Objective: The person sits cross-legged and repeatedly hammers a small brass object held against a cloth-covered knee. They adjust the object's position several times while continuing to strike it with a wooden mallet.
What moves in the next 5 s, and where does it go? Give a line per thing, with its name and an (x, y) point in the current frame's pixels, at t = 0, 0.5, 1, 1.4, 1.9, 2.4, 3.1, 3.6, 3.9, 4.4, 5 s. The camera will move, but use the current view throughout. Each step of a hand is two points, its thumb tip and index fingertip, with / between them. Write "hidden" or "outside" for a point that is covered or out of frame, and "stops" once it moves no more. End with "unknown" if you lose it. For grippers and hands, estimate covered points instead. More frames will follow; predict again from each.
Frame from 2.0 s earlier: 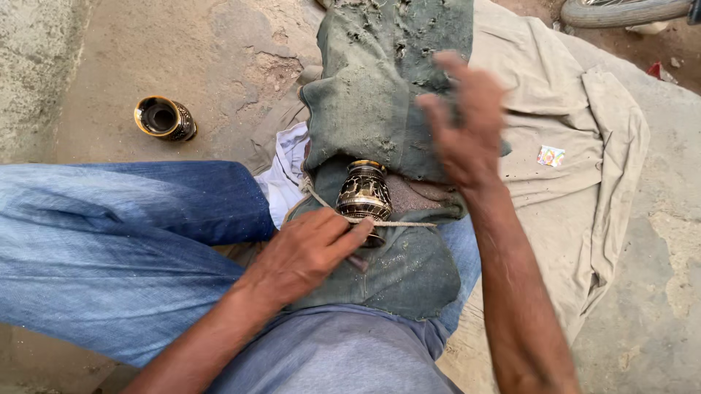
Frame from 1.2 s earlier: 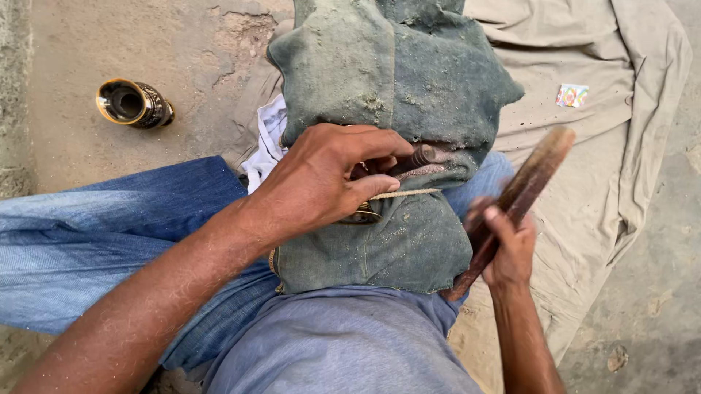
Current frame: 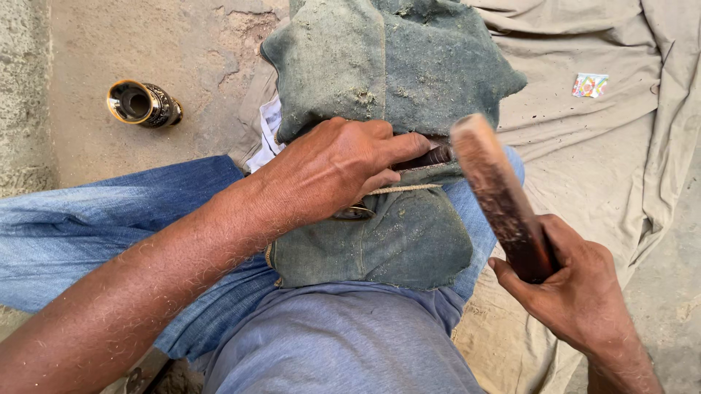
wooden mallet stick: (507, 208) (554, 209) (527, 230) (532, 240) (545, 239) (522, 252) (612, 138) (495, 131) (577, 62) (524, 139) (554, 116)
dark metal chisel: (418, 161) (420, 158) (423, 160) (428, 162) (425, 166) (423, 172) (333, 142) (340, 148) (342, 142) (348, 144) (354, 147)
left hand: (398, 183)/(425, 145) (403, 185)/(433, 143) (405, 178)/(432, 146) (405, 185)/(443, 147) (402, 189)/(443, 150) (401, 194)/(434, 159) (344, 169)/(331, 119) (343, 174)/(339, 121) (346, 172)/(343, 119) (348, 172)/(349, 115) (351, 173)/(360, 120)
right hand: (495, 265)/(520, 241) (498, 251)/(525, 237) (493, 266)/(518, 260) (495, 268)/(518, 263) (486, 270)/(508, 266) (480, 281)/(502, 280) (550, 228)/(584, 200) (565, 185)/(558, 120) (565, 177)/(573, 125) (585, 192)/(591, 152) (560, 184)/(568, 156)

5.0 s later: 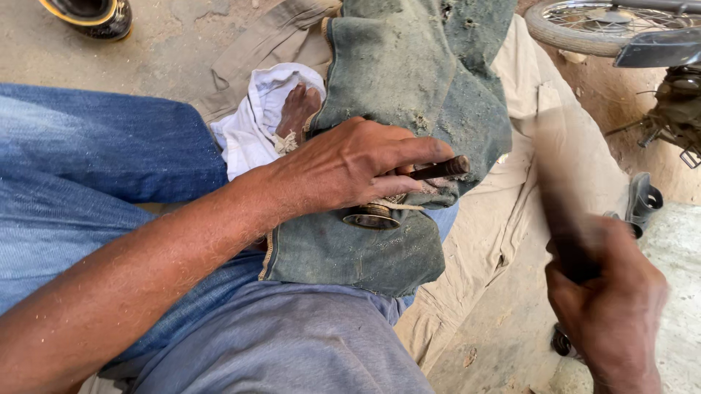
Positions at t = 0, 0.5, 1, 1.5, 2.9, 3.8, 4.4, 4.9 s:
wooden mallet stick: (565, 197) (556, 200) (584, 203) (497, 175) (595, 187) (581, 201) (613, 210) (525, 209)
dark metal chisel: (430, 172) (432, 173) (437, 174) (411, 150) (417, 168) (422, 171) (426, 172) (432, 175)
left hand: (416, 193)/(447, 152) (417, 195)/(456, 155) (420, 195)/(455, 161) (408, 182)/(419, 137) (407, 193)/(437, 145) (413, 191)/(446, 151) (414, 195)/(453, 155) (419, 191)/(454, 155)
right hand: (553, 243)/(569, 228) (550, 239)/(579, 223) (550, 250)/(572, 230) (530, 231)/(543, 197) (566, 232)/(582, 216) (559, 240)/(572, 228) (565, 246)/(584, 244) (529, 251)/(553, 248)

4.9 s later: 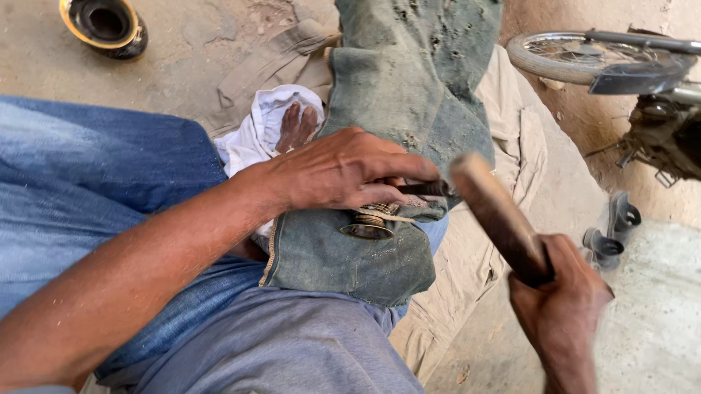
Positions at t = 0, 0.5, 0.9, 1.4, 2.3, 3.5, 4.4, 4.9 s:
wooden mallet stick: (504, 222) (552, 298) (526, 237) (498, 239) (533, 246) (515, 260) (569, 295) (579, 223)
dark metal chisel: (418, 189) (440, 195) (445, 205) (442, 203) (445, 206) (446, 210) (455, 208) (430, 192)
left hand: (407, 204)/(437, 172) (430, 216)/(452, 182) (426, 217)/(453, 188) (425, 218)/(450, 185) (431, 222)/(462, 195) (427, 223)/(467, 202) (441, 222)/(479, 196) (421, 208)/(440, 175)
right hand: (508, 261)/(529, 257) (491, 279)/(516, 270) (483, 282)/(511, 260) (492, 291)/(519, 235) (498, 283)/(536, 246) (484, 290)/(519, 260) (499, 302)/(546, 289) (520, 261)/(544, 239)

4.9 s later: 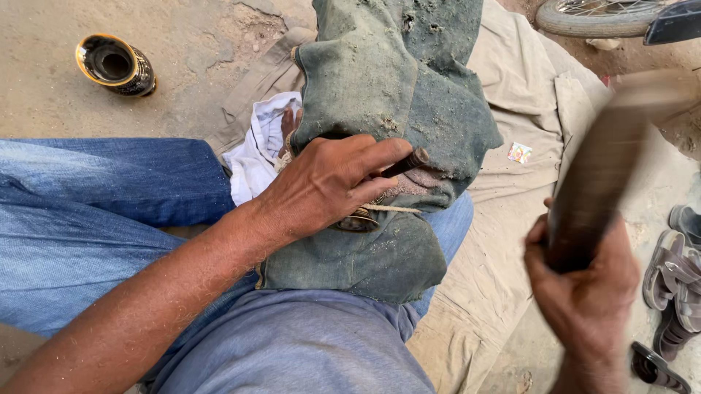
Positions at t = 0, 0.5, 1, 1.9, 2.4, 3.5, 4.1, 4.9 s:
wooden mallet stick: (600, 181) (529, 189) (514, 196) (582, 187) (578, 297) (488, 209) (498, 219) (589, 192)
dark metal chisel: (400, 165) (402, 166) (403, 168) (407, 172) (410, 119) (432, 180) (428, 185) (416, 173)
left hand: (394, 185)/(407, 145) (392, 188)/(410, 145) (396, 190)/(417, 149) (392, 192)/(424, 154) (405, 163)/(417, 117) (415, 200)/(443, 170) (408, 202)/(439, 175) (399, 195)/(432, 161)
right hand: (532, 237)/(557, 206) (550, 242)/(563, 215) (535, 239)/(552, 222) (531, 242)/(554, 221) (479, 261)/(529, 256) (481, 250)/(490, 232) (489, 253)/(508, 231) (512, 234)/(535, 213)

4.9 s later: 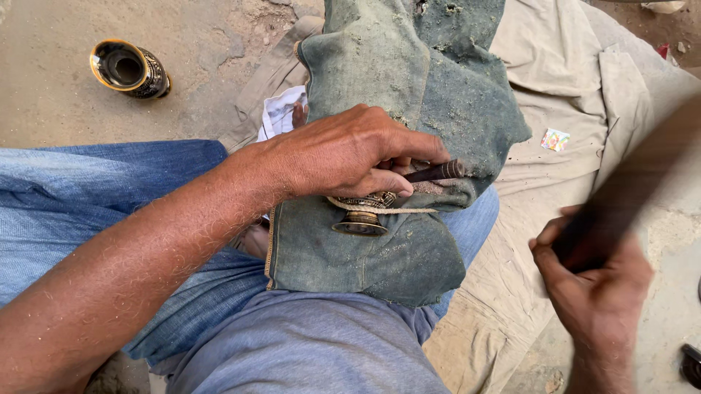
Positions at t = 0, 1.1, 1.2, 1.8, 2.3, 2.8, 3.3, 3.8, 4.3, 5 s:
wooden mallet stick: (635, 192) (537, 169) (620, 110) (580, 144) (588, 134) (500, 200) (409, 159) (403, 155) (545, 243) (523, 215)
dark metal chisel: (427, 174) (400, 157) (396, 151) (390, 161) (360, 149) (411, 247) (306, 214) (318, 220) (414, 178) (420, 181)
engraved black and brass vase: (366, 200) (366, 200) (366, 200) (366, 200) (366, 200) (365, 183) (341, 185) (365, 192) (363, 211) (363, 211)
left hand: (408, 199)/(445, 160) (390, 187)/(409, 136) (388, 186)/(403, 132) (381, 187)/(406, 141) (364, 177)/(369, 130) (384, 260)/(398, 223) (318, 227)/(305, 204) (327, 240)/(326, 209) (409, 200)/(423, 158) (410, 204)/(428, 164)
right hand: (540, 238)/(567, 216) (577, 219)/(590, 189) (583, 211)/(608, 178) (594, 223)/(614, 189) (565, 224)/(602, 184) (420, 260)/(436, 238) (366, 242)/(382, 214) (387, 252)/(410, 222) (468, 294)/(497, 256) (524, 283)/(557, 256)

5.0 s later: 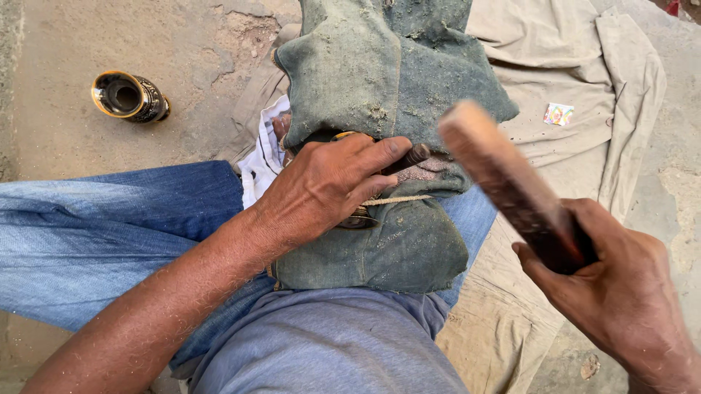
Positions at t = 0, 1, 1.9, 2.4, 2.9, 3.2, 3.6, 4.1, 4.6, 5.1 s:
wooden mallet stick: (517, 188) (513, 208) (538, 217) (579, 227) (522, 226) (624, 296) (611, 172) (532, 159) (582, 152) (519, 184)
dark metal chisel: (401, 163) (405, 171) (408, 171) (411, 173) (410, 176) (401, 152) (365, 141) (383, 156) (386, 158) (389, 162)
left hand: (394, 188)/(406, 145) (394, 192)/(418, 150) (391, 197)/(425, 155) (392, 197)/(426, 158) (391, 199)/(429, 159) (388, 185)/(417, 135) (372, 176)/(366, 128) (379, 181)/(387, 131) (379, 184)/(392, 133) (376, 187)/(398, 141)
right hand: (525, 257)/(556, 226) (516, 262)/(551, 251) (508, 270)/(534, 265) (502, 273)/(528, 265) (500, 280)/(525, 268) (507, 292)/(543, 270) (492, 233)/(529, 195) (569, 228)/(585, 189) (546, 217)/(568, 193) (543, 228)/(560, 204)

